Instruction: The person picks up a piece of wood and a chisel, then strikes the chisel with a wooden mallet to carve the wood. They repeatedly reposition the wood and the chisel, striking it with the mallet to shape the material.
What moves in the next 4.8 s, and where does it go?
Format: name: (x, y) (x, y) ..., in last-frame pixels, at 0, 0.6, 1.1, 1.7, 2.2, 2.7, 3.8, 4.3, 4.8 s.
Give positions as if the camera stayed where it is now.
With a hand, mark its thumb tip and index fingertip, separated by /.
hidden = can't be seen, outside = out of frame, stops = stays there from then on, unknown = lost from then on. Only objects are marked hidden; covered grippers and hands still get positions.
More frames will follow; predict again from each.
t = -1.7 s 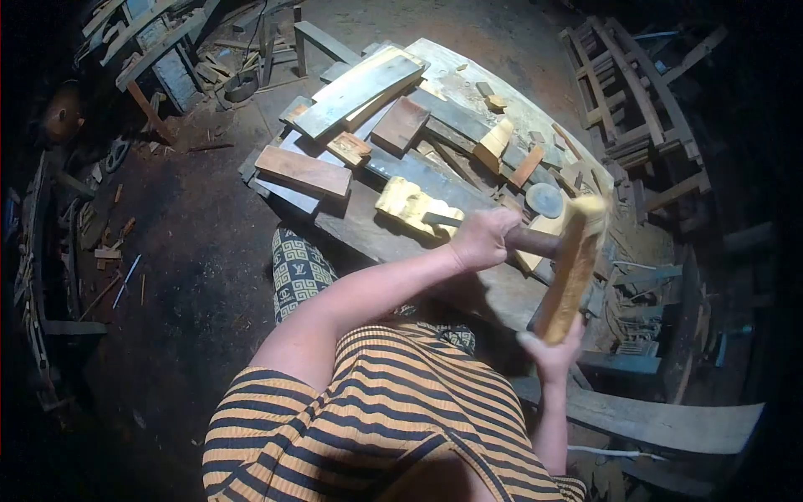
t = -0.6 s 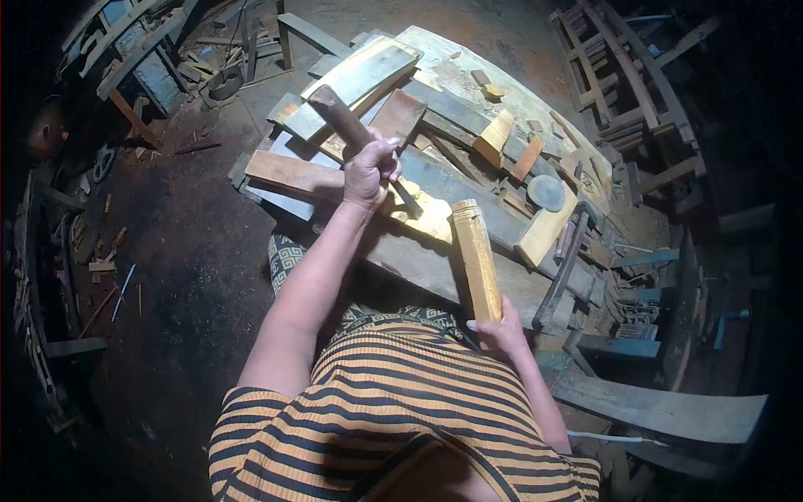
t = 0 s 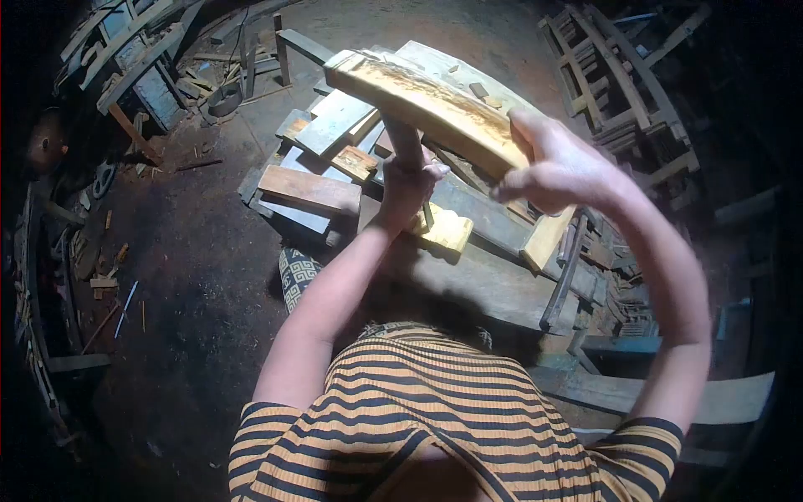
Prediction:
chisel with dark wooden handle: (410, 161) (414, 156) (394, 161) (412, 159) (444, 181) (446, 179) (459, 182) (452, 176) (511, 225)
long wooden stick mallet: (433, 113) (510, 35) (485, 228) (480, 246) (482, 247) (483, 250) (484, 251) (483, 251) (613, 216)
left hand: (444, 167)/(430, 172) (451, 174)/(435, 180) (424, 159)/(413, 163) (445, 155)/(431, 164) (478, 185)/(464, 197) (481, 186)/(467, 196) (491, 189)/(476, 194) (482, 186)/(470, 194) (521, 237)/(520, 217)
right hand: (512, 162)/(516, 120) (503, 111)/(495, 54) (486, 278)/(499, 259) (476, 290)/(482, 273) (477, 292)/(482, 275) (479, 295)/(484, 279) (478, 295)/(483, 281) (478, 296)/(483, 280) (577, 288)/(584, 254)

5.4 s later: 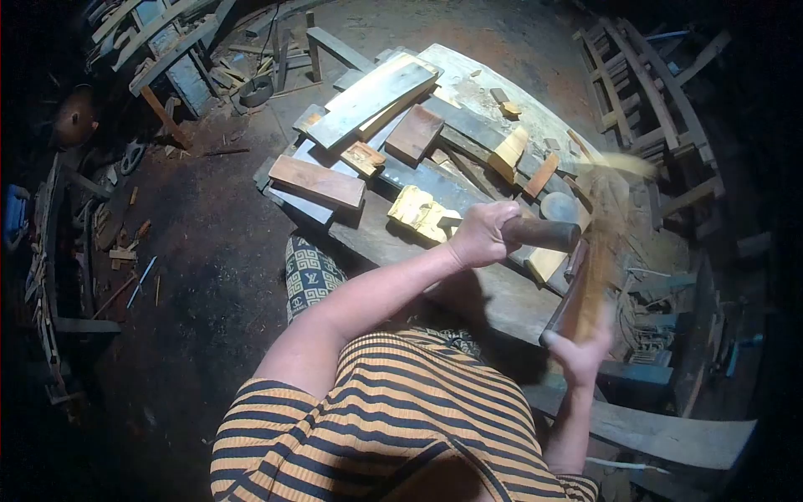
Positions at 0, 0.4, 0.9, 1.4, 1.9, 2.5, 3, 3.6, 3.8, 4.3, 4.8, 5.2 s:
chisel with dark wooden handle: (512, 230) (472, 183) (388, 153) (387, 152) (404, 155) (408, 159) (409, 155) (370, 181) (371, 185) (412, 183) (459, 205) (503, 238)
long wooden stick mallet: (597, 257) (546, 251) (478, 266) (496, 197) (365, 46) (375, 107) (453, 125) (482, 206) (480, 205) (481, 208) (509, 202) (582, 247)
left hand: (518, 238)/(520, 221) (499, 199)/(489, 191) (416, 147)/(405, 149) (422, 154)/(409, 155) (439, 166)/(426, 171) (442, 169)/(429, 176) (443, 171)/(430, 176) (384, 158)/(379, 169) (369, 152)/(372, 166) (451, 184)/(439, 184) (492, 218)/(479, 211) (513, 239)/(505, 228)
right hand: (570, 340)/(604, 302) (523, 318)/(541, 291) (472, 323)/(485, 310) (517, 266)/(536, 230) (465, 107)/(467, 61) (455, 143)/(458, 82) (504, 217)/(523, 174) (470, 247)/(475, 228) (470, 249)/(475, 229) (472, 257)/(478, 234) (499, 262)/(512, 231) (555, 336)/(589, 285)

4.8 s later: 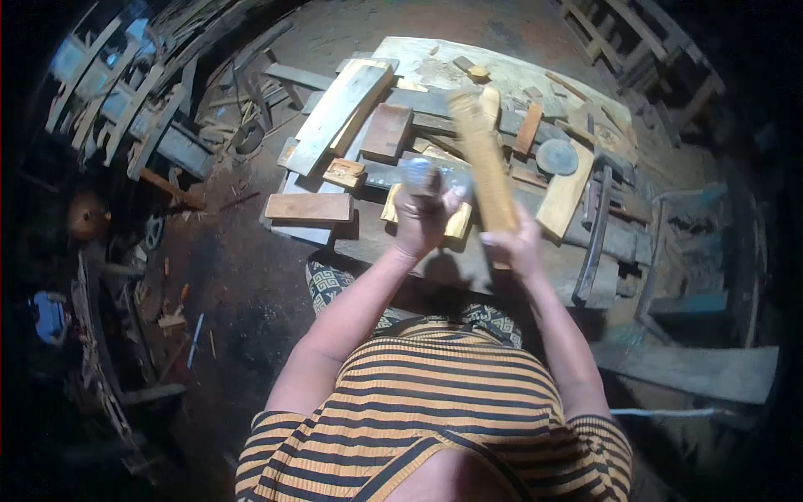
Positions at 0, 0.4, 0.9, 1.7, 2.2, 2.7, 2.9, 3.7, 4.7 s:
chisel with dark wooden handle: (424, 191) (480, 209) (490, 212) (491, 205) (493, 205) (486, 202) (460, 190) (331, 177) (345, 175)
long wooden stick mallet: (483, 169) (566, 193) (699, 241) (579, 223) (697, 231) (577, 221) (581, 212) (481, 253) (194, 114)
left hand: (462, 192)/(446, 190) (491, 207)/(478, 199) (501, 213)/(489, 203) (499, 207)/(497, 195) (496, 207)/(493, 196) (491, 202)/(487, 191) (468, 196)/(458, 186) (356, 163)/(348, 170) (378, 172)/(369, 179)
right hand: (489, 234)/(499, 197) (561, 299)/(587, 232) (607, 301)/(622, 245) (570, 313)/(595, 262) (596, 308)/(625, 258) (550, 302)/(578, 258) (540, 300)/(555, 259) (485, 314)/(494, 290) (226, 172)/(238, 108)

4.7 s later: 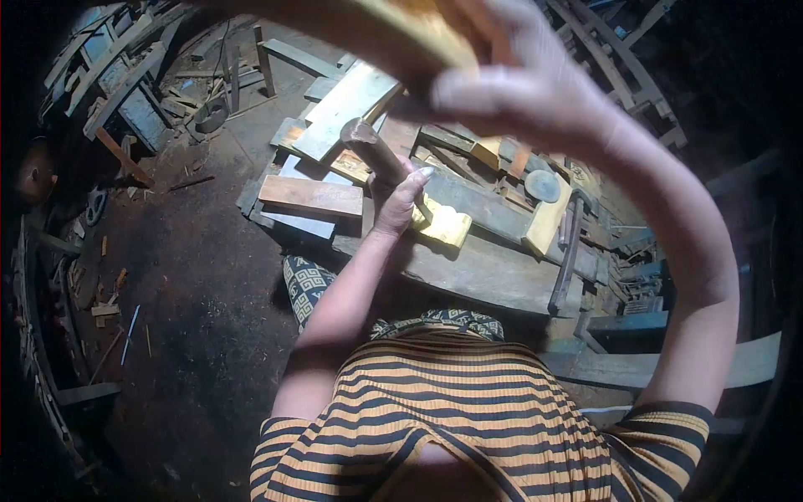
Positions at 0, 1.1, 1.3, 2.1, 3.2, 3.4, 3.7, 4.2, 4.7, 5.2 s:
chisel with dark wooden handle: (389, 167) (403, 167) (414, 164) (446, 175) (517, 212) (514, 209) (509, 204) (369, 176) (376, 166) (389, 162)
long wooden stick mallet: (370, 28) (482, 200) (482, 200) (485, 206) (698, 258) (583, 203) (575, 215) (478, 245) (481, 243) (434, 125)
left hand: (427, 171)/(414, 177) (442, 185)/(425, 178) (439, 184)/(426, 176) (484, 197)/(465, 193) (520, 226)/(518, 210) (517, 222)/(516, 205) (512, 220)/(511, 205) (397, 161)/(389, 169) (412, 160)/(400, 167) (427, 166)/(415, 174)
right hand: (419, 118)/(411, 54) (474, 243)/(475, 226) (472, 241)/(474, 227) (480, 249)/(480, 232) (628, 296)/(640, 243) (593, 295)/(607, 245) (565, 291)/(574, 248) (482, 294)/(484, 279) (494, 288)/(496, 266) (522, 167)/(519, 129)

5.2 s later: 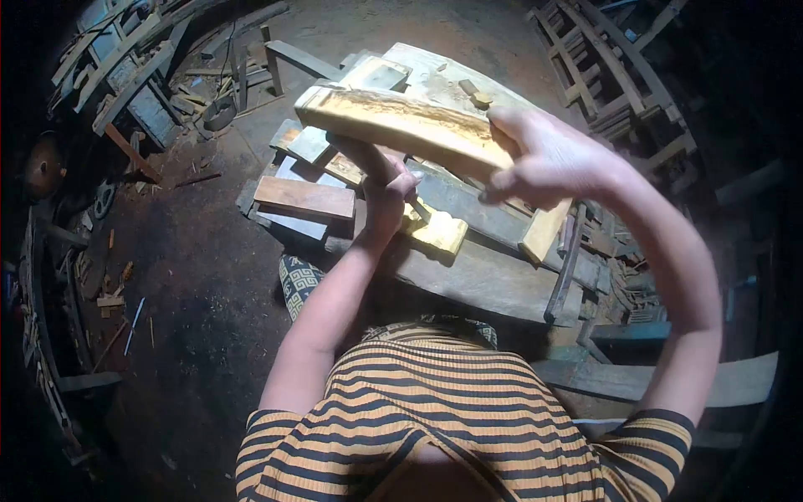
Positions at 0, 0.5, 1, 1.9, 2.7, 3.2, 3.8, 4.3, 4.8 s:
chisel with dark wooden handle: (376, 166) (385, 162) (374, 171) (378, 200) (400, 182) (418, 191) (485, 202) (507, 217) (502, 224)
long wooden stick mallet: (408, 129) (366, 43) (494, 169) (483, 204) (483, 208) (484, 208) (610, 179) (694, 256) (578, 220)
left hand: (415, 170)/(402, 177) (424, 175)/(412, 174) (412, 170)/(399, 177) (409, 187)/(397, 188) (438, 176)/(423, 179) (457, 187)/(445, 191) (499, 205)/(494, 199) (513, 215)/(502, 209) (509, 220)/(500, 212)
right hand: (499, 171)/(500, 131) (473, 113)/(466, 63) (496, 237)/(497, 208) (487, 247)/(473, 239) (482, 253)/(472, 229) (482, 255)/(473, 232) (571, 257)/(572, 214) (629, 307)/(645, 250) (576, 302)/(578, 258)

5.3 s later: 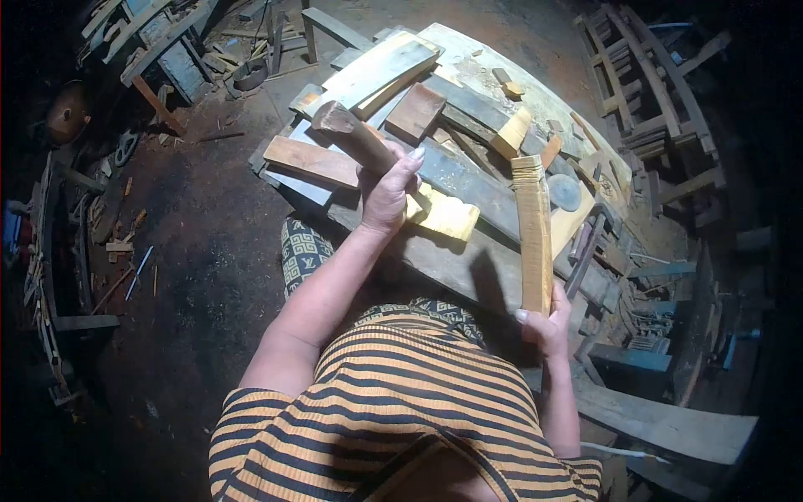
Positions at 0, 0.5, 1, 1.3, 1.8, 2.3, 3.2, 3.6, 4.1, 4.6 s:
chisel with dark wooden handle: (373, 153) (366, 164) (369, 168) (378, 172) (376, 170) (377, 164) (504, 232) (519, 241) (522, 241) (520, 234)
long wooden stick mallet: (534, 238) (524, 179) (296, 80) (328, 124) (257, 76) (510, 169) (577, 174) (608, 259) (682, 331) (595, 273)
left hand: (418, 153)/(404, 159) (409, 162)/(394, 165) (405, 165)/(395, 174) (410, 169)/(405, 167) (409, 171)/(404, 166) (417, 158)/(401, 159) (511, 231)/(502, 223) (522, 239)/(515, 229) (526, 240)/(518, 233) (516, 234)/(520, 225)
right hand: (522, 314)/(535, 276) (533, 279)/(551, 227) (407, 150)/(410, 78) (420, 164)/(413, 110) (393, 153)/(399, 90) (505, 234)/(504, 206) (549, 256)/(553, 220) (568, 340)/(598, 301) (610, 359)/(625, 317) (567, 343)/(591, 309)

